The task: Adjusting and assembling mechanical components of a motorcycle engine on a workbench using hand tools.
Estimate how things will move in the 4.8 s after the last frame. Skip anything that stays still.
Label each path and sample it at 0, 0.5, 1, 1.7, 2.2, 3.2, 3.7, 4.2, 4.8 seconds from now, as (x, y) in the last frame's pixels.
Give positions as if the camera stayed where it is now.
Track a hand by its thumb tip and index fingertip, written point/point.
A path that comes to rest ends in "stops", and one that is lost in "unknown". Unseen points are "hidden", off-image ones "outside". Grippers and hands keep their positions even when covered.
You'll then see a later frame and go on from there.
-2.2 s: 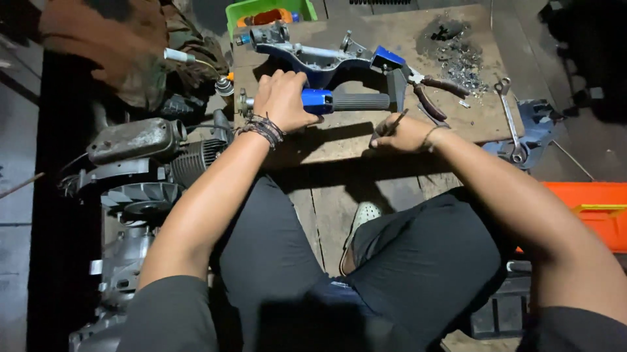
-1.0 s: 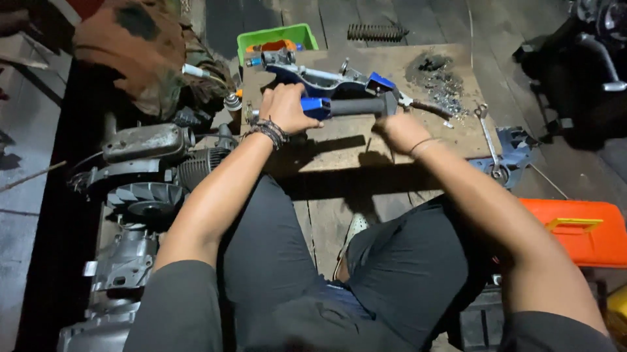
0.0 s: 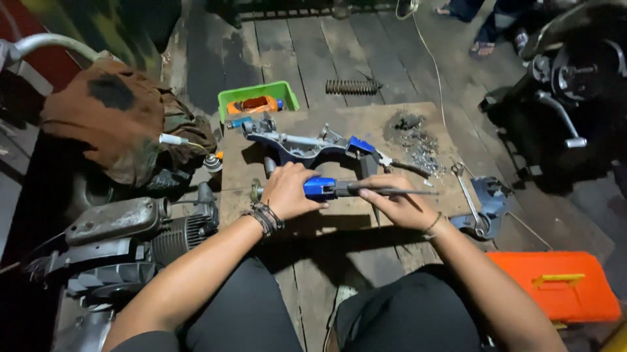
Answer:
long steel screwdriver shaft: (394, 193) (398, 203) (387, 205) (391, 203) (424, 201) (388, 208) (385, 211) (392, 214) (391, 210)
left hand: (323, 208)/(316, 177) (322, 211)/(316, 178) (323, 215)/(316, 182) (319, 214)/(316, 180) (316, 205)/(312, 171) (317, 195)/(315, 166) (318, 193)/(316, 164) (318, 191)/(316, 163) (325, 191)/(320, 160)
right hand: (364, 191)/(356, 190) (360, 197)/(353, 201) (356, 204)/(347, 205) (359, 204)/(352, 206) (379, 195)/(375, 197) (363, 204)/(352, 205) (356, 205)/(346, 206) stops

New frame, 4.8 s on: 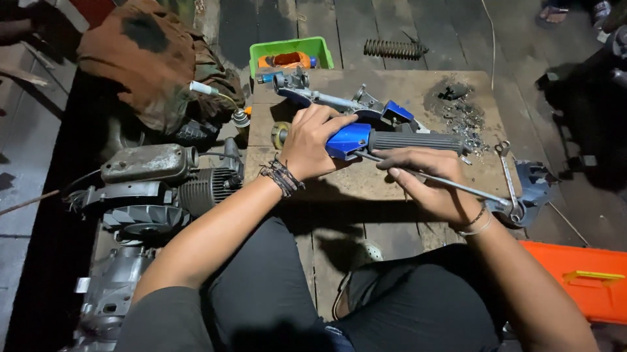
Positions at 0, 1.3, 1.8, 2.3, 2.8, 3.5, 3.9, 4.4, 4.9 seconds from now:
handlebar grip tube with blue housing: (360, 139) (358, 139) (350, 133) (351, 138) (349, 135) (347, 140) (342, 130) stops
long steel screwdriver shaft: (431, 178) (425, 175) (448, 158) (445, 162) (429, 167) (431, 164) (430, 163) (453, 147) (466, 135)
left hand: (356, 152)/(355, 117) (343, 144)/(353, 115) (336, 140)/(341, 111) (337, 144)/(344, 116) (335, 144)/(340, 115) (332, 144)/(339, 117) (333, 139)/(334, 109) stops
right hand: (394, 169)/(382, 168) (388, 169)/(377, 166) (422, 156)/(411, 153) (400, 153)/(397, 155) (399, 154)/(389, 156) (400, 155)/(392, 159) (401, 158)/(396, 160) (416, 138)/(412, 144) (450, 120)/(437, 123)

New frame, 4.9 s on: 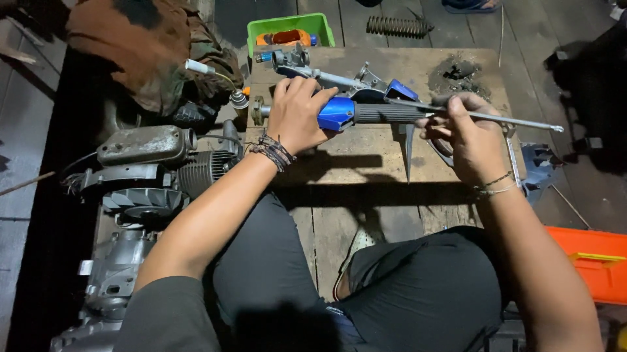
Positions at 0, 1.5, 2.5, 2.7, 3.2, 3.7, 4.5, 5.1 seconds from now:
handlebar grip tube with blue housing: (343, 112) (350, 117) (363, 116) (363, 116) (362, 120) (324, 119) (353, 144) (360, 146)
long steel screwdriver shaft: (470, 114) (450, 126) (424, 125) (424, 125) (427, 128) (474, 119) (441, 141) (447, 138)
dark grey tapered metal lever: (407, 144) (407, 144) (407, 144) (407, 144) (407, 144) (407, 144) (407, 144) (430, 107)
left hand: (332, 120)/(334, 90) (334, 129)/(340, 97) (348, 101)/(356, 84) (347, 100)/(356, 84) (347, 98)/(353, 90) (311, 131)/(304, 106) (338, 154)/(341, 132) (350, 161)/(354, 131)
right hand: (454, 98)/(440, 103) (431, 120)/(424, 114) (417, 118)/(421, 122) (418, 117)/(422, 123) (412, 118)/(421, 131) (459, 114)/(458, 122) (425, 134)/(436, 142) (436, 140)/(439, 137)

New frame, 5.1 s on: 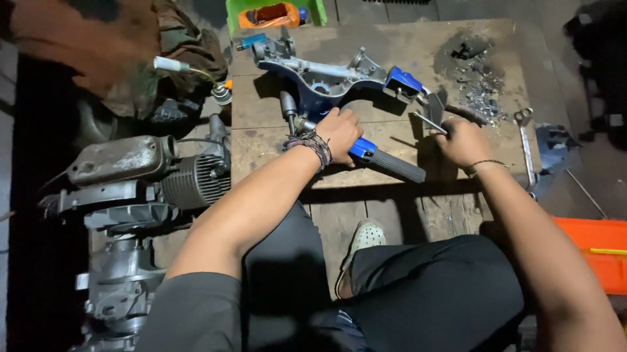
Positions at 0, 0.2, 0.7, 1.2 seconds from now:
long steel screwdriver shaft: (451, 136) (462, 140) (458, 127) (454, 122)
dark grey tapered metal lever: (434, 112) (441, 118) (426, 122) (424, 124)
left hand: (351, 166)/(354, 133) (355, 166)/(357, 135) (356, 160)/(356, 128) (291, 106)/(289, 99)
right hand: (439, 138)/(443, 134) (447, 139)/(451, 138) (450, 130)/(455, 124) (444, 125)/(454, 118)

